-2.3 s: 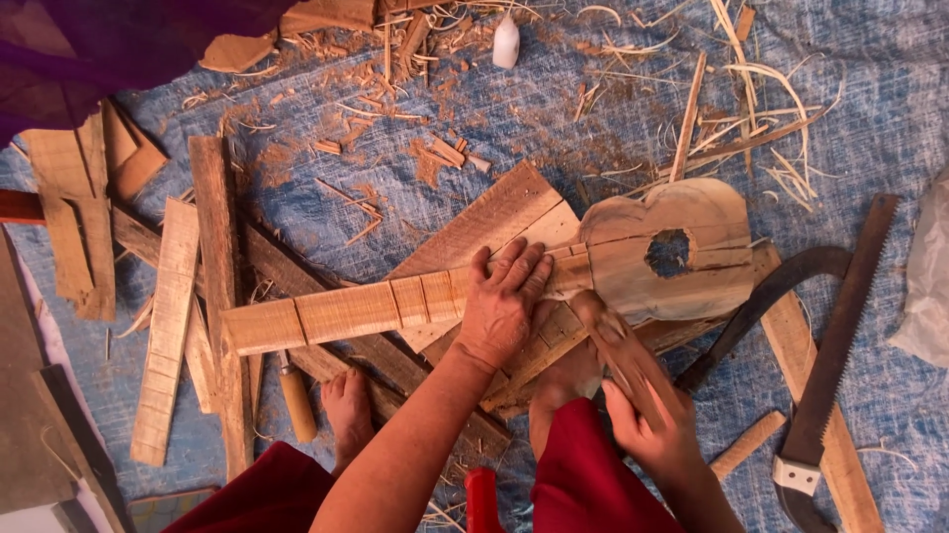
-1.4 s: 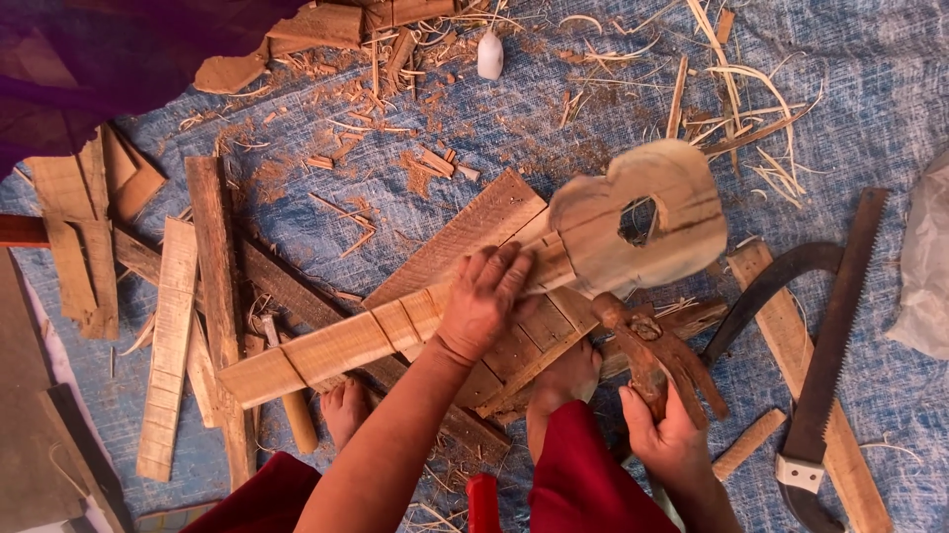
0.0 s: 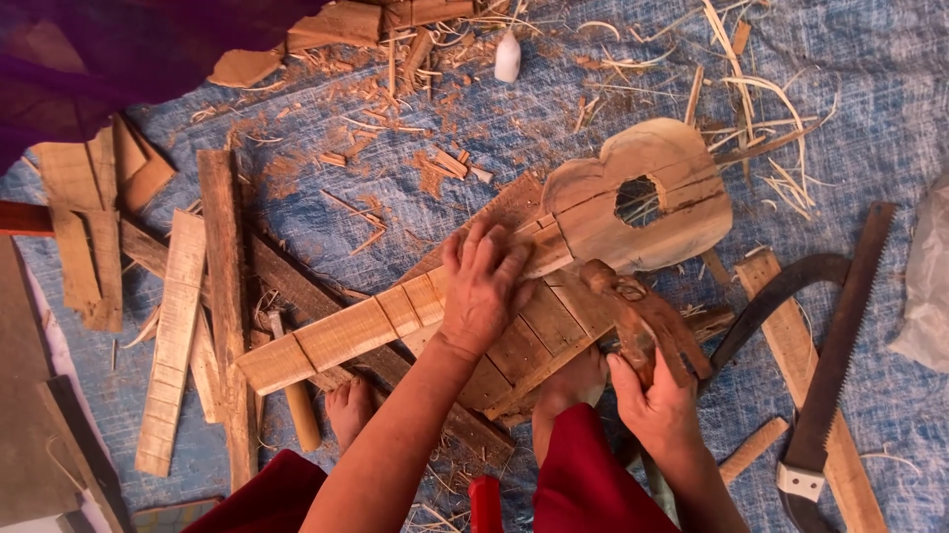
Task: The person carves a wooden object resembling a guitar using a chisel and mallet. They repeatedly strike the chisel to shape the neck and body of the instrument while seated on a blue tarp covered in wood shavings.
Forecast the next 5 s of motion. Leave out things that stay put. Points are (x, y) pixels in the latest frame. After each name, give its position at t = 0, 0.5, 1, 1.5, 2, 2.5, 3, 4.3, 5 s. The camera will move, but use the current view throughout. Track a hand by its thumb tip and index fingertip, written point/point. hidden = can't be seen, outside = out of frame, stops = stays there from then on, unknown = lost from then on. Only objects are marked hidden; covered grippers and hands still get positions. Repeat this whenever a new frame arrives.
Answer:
wooden toy guitar: (531, 252) (531, 242) (548, 239) (546, 237) stops
rusty claw hammer: (642, 338) (670, 361) (659, 359) (647, 353) (632, 341) (614, 318) (605, 320) (600, 308) (606, 313)
left hand: (536, 273)/(528, 237) (547, 299)/(551, 290) (550, 261)/(551, 263) (548, 264)/(545, 256) (551, 264)/(547, 255) (551, 259)/(546, 259) (543, 263)/(541, 268) stops
right hand: (615, 348)/(632, 309) (638, 381)/(677, 334) (632, 375)/(658, 330) (617, 376)/(646, 334) (601, 365)/(626, 318) (592, 347)/(615, 299) (585, 346)/(590, 325) (581, 334)/(601, 300) (580, 334)/(604, 296)

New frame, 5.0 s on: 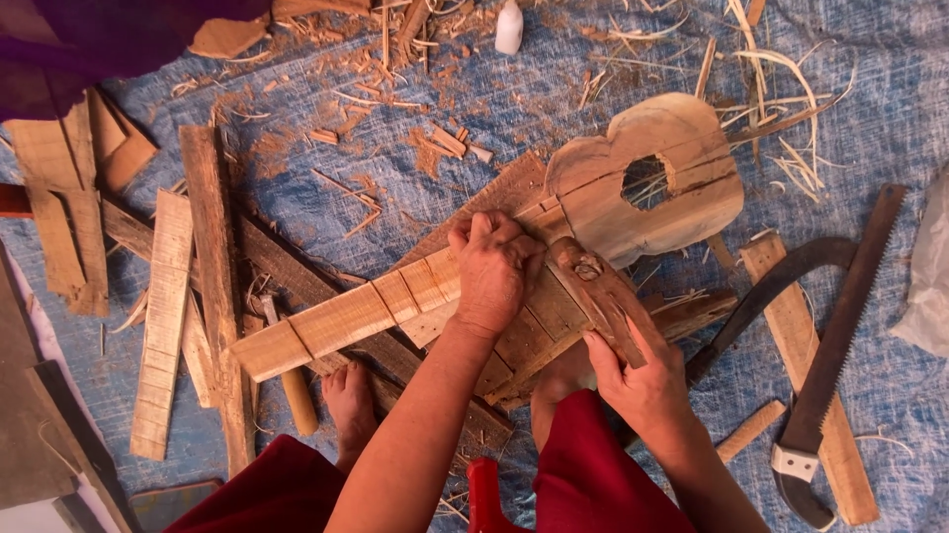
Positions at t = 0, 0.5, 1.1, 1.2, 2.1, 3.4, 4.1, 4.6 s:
rusty claw hammer: (605, 305) (594, 302) (599, 307) (594, 302) (637, 315) (587, 300) (587, 295) (605, 299)
left hand: (545, 253)/(541, 258) (540, 255)/(532, 263) (539, 258)/(537, 262) (537, 257)/(534, 267) (541, 247)/(536, 251) (532, 265)/(523, 211) (534, 250)/(526, 260) (535, 254)/(530, 259)
right hand: (577, 326)/(602, 288) (571, 328)/(590, 287) (569, 331)/(594, 295) (570, 330)/(593, 294) (612, 334)/(633, 294) (576, 335)/(594, 304) (563, 327)/(594, 285) (582, 326)/(605, 282)

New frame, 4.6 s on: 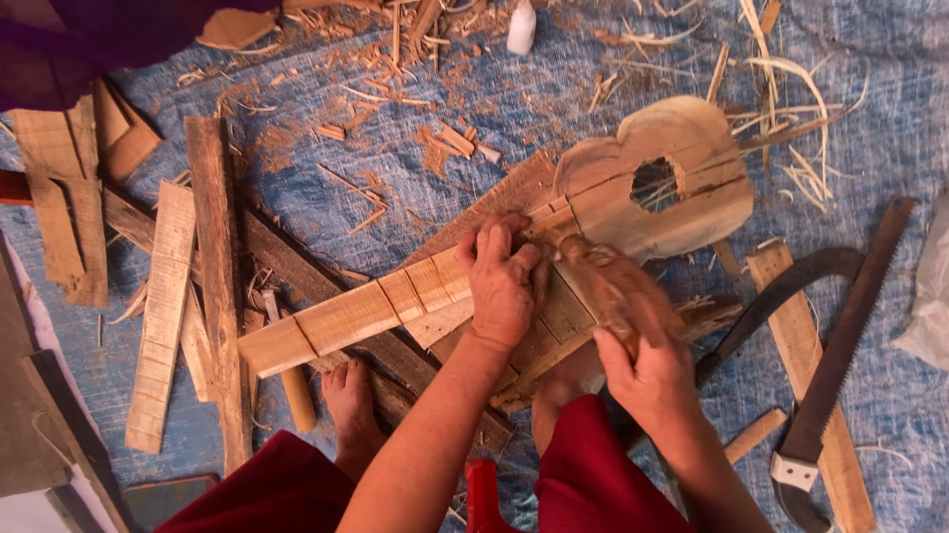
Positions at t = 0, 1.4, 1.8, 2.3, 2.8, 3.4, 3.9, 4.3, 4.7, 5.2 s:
wooden toy guitar: (544, 227) (541, 150) (583, 259) (581, 258) (579, 257) (580, 259) (579, 261) (578, 268) (582, 274) (592, 279)
rusty claw hammer: (620, 301) (742, 358) (740, 359) (656, 329) (654, 328) (665, 341) (664, 335) (722, 381) (682, 400) (682, 400)
left hand: (550, 253)/(544, 258) (543, 197)/(537, 154) (579, 288)/(586, 248) (593, 287)/(590, 266) (590, 288)/(585, 283) (595, 282)/(588, 285) (595, 282)/(586, 287) (588, 300)/(598, 276) (508, 237)/(474, 191) (529, 246)/(489, 200)
right hand: (596, 327)/(620, 284) (679, 391)/(723, 345) (680, 387)/(707, 361) (622, 362)/(646, 314) (620, 363)/(647, 317) (629, 374)/(658, 333) (637, 359)/(617, 302) (696, 401)/(725, 363) (685, 418)/(688, 394) (674, 312)/(659, 322)

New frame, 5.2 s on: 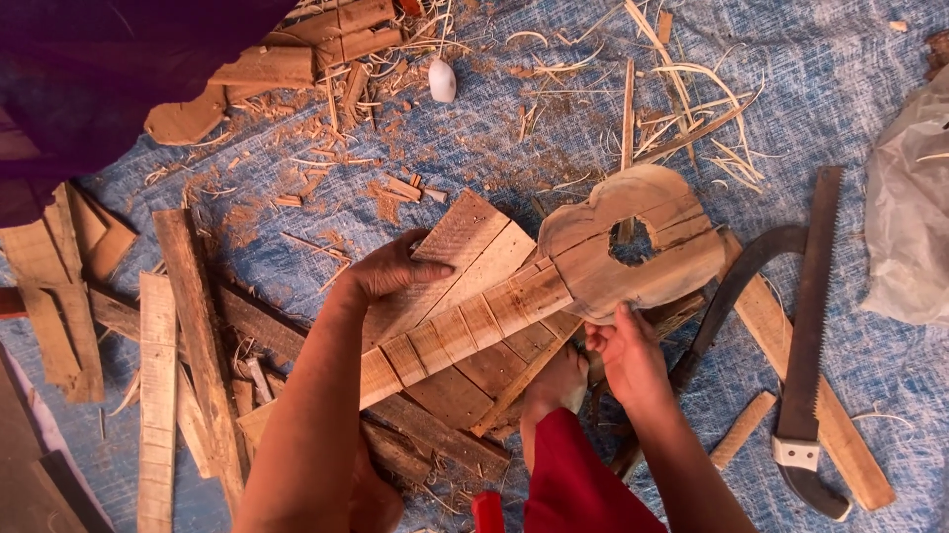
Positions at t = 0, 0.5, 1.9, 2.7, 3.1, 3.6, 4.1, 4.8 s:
wooden toy guitar: (534, 292) (547, 323) (560, 325) (579, 326) (574, 331) (541, 266) (521, 254) (514, 239)
wooden box made of slats: (467, 311) (468, 306) (271, 134) stops
long dark flat wooden plank: (371, 394) (371, 394) (377, 362) (299, 373) (356, 195) (396, 317) stops
left hand: (461, 271)/(431, 235) (454, 261)/(430, 241) (349, 325)/(324, 344) (275, 359)/(270, 352) (360, 277)/(349, 229) (439, 267)/(436, 234) (524, 289)/(519, 246) (510, 266)/(509, 231)
right hand: (624, 310)/(612, 321) (643, 335)/(625, 338) (647, 328)/(627, 320) (665, 327)/(644, 314) (657, 333)/(641, 337) (625, 274)/(614, 277) (590, 253)/(582, 261) (578, 232)/(570, 255)

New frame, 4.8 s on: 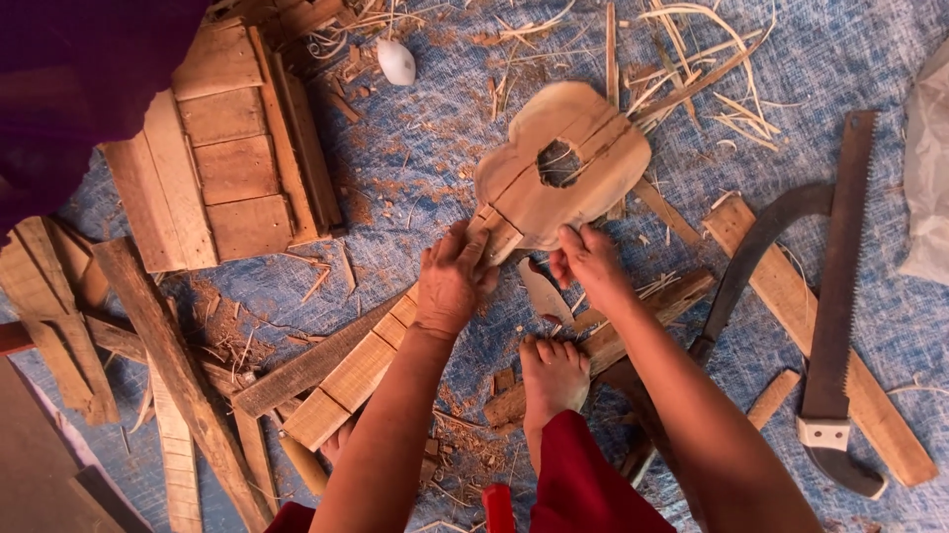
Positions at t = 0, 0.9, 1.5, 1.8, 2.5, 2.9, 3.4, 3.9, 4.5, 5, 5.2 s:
wooden toy guitar: (489, 241) (481, 264) (493, 280) (493, 269) (490, 265) (489, 260) stops
rusty claw hammer: (641, 403) (641, 403) (641, 403) (637, 424) (681, 414) (531, 326) (524, 318) (532, 315) (528, 314) (509, 310) (484, 321)
long dark flat wooden plank: (378, 323) (441, 328) (439, 289) (431, 270) stops
left hand: (491, 268)/(485, 231) (486, 295)/(479, 256) (501, 305)/(488, 274) (512, 292)/(499, 262) (508, 271)/(507, 266) (504, 275)/(500, 276) (503, 277)/(498, 279) (503, 275)/(499, 278) (505, 287)/(483, 248) stops
right hand: (561, 226)/(554, 252) (553, 313)/(540, 275) (577, 305)/(582, 279) (646, 403)/(647, 375) (666, 444)/(667, 448) (541, 355)/(557, 315) (541, 347)/(550, 319) (553, 347)/(564, 311) (543, 341)/(560, 297) (533, 337)/(545, 292) (512, 320)/(502, 269)

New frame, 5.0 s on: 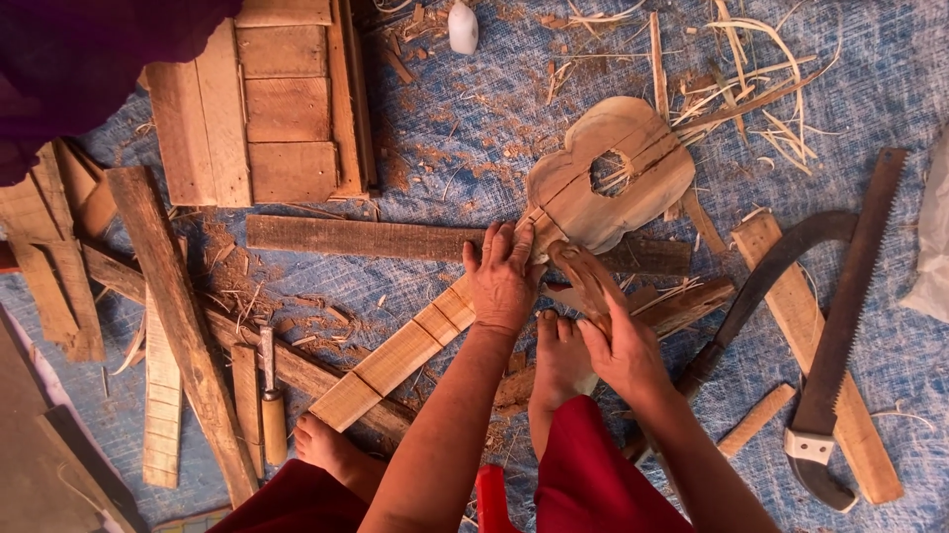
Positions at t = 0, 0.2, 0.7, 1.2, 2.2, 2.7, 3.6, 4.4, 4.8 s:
rusty claw hammer: (592, 287) (596, 289) (581, 290) (581, 285) (634, 287) (600, 275) (602, 277) (614, 270) (577, 293)
left hand: (543, 267)/(530, 227) (541, 266)/(529, 228) (539, 267)/(528, 226) (538, 264)/(527, 225) (533, 257)/(533, 226) (543, 264)/(538, 259) (525, 268)/(520, 231) stops
right hand: (580, 324)/(598, 280) (572, 301)/(571, 247) (568, 324)/(586, 290) (569, 322)/(587, 285) (603, 324)/(642, 275) (581, 300)/(609, 262) (575, 308)/(601, 262) (590, 302)/(617, 254) (570, 328)/(584, 289)

